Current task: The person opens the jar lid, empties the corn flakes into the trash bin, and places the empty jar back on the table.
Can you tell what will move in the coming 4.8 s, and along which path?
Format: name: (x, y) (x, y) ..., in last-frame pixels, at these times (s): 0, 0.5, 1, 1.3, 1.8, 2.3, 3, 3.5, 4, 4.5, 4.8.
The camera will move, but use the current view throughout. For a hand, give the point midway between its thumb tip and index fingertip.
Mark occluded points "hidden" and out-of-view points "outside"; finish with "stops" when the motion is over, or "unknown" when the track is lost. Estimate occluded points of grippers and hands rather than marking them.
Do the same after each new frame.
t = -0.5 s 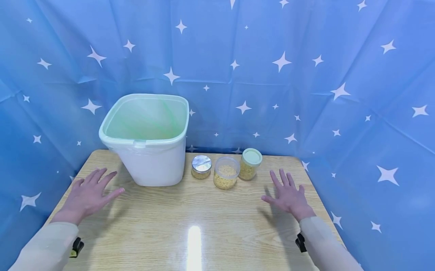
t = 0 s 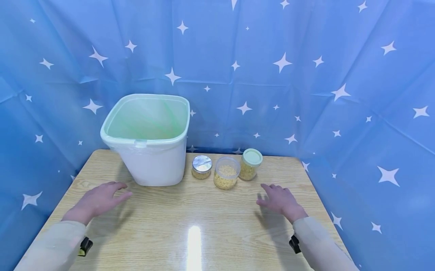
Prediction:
small clear jar: (202, 172) (202, 172) (202, 172) (202, 172) (202, 172) (202, 172) (200, 170) (199, 171) (196, 179) (198, 192) (201, 198)
silver metal jar lid: (202, 163) (202, 163) (202, 163) (202, 163) (202, 163) (202, 163) (201, 162) (199, 164) (196, 171) (198, 184) (199, 192)
left hand: (135, 190) (152, 196) (169, 197) (177, 196) (181, 197) (179, 195) (179, 196) (178, 197) (178, 196) (186, 190) (201, 191)
right hand: (264, 194) (246, 203) (222, 204) (210, 198) (208, 184) (209, 177) (209, 168) (205, 167) (201, 176) (202, 189) (203, 198)

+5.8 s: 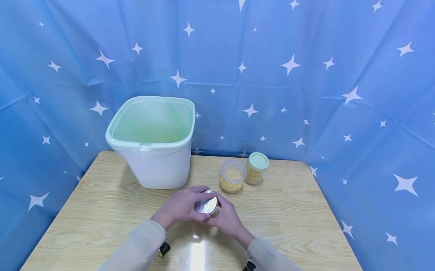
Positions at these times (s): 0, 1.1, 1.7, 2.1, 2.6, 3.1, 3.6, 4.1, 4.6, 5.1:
left hand: (218, 206) (219, 206) (220, 202) (222, 200) (220, 194) (214, 204) (212, 199) (212, 201) (211, 202) (212, 199)

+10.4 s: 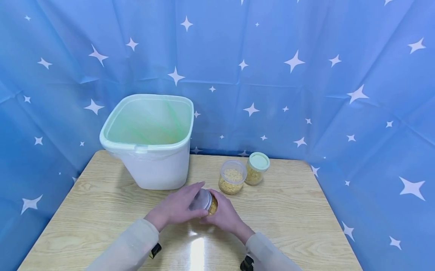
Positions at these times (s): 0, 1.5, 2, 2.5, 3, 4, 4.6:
silver metal jar lid: (200, 200) (200, 202) (196, 200) (183, 199) (167, 203) (151, 207) (147, 211)
left hand: (211, 197) (212, 201) (209, 200) (196, 199) (179, 203) (158, 204) (152, 212)

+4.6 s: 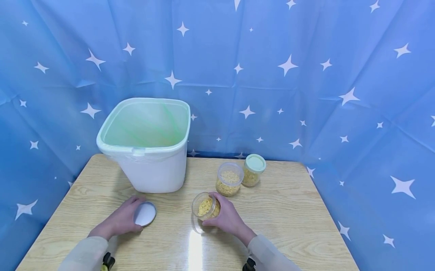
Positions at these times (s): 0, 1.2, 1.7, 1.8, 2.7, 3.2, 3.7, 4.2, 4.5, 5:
small clear jar: (206, 206) (205, 197) (202, 178) (203, 175) (206, 143) (206, 131) (200, 118) (188, 109) (184, 109) (180, 111)
left hand: (150, 215) (134, 194) (117, 166) (115, 163) (104, 138) (111, 138) (112, 138) stops
right hand: (210, 207) (209, 198) (207, 179) (207, 176) (211, 142) (211, 132) (206, 118) (195, 110) (191, 110) (187, 110)

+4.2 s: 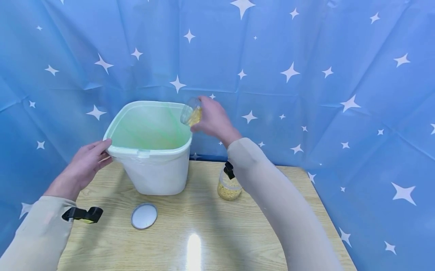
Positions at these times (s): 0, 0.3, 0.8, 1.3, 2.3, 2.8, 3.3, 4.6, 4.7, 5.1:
small clear jar: (193, 113) (189, 112) (185, 114) (183, 115) (182, 115) (181, 115) (181, 116) (178, 116) stops
right hand: (199, 113) (196, 113) (192, 113) (191, 111) (192, 109) (190, 110) (190, 111) (188, 112) stops

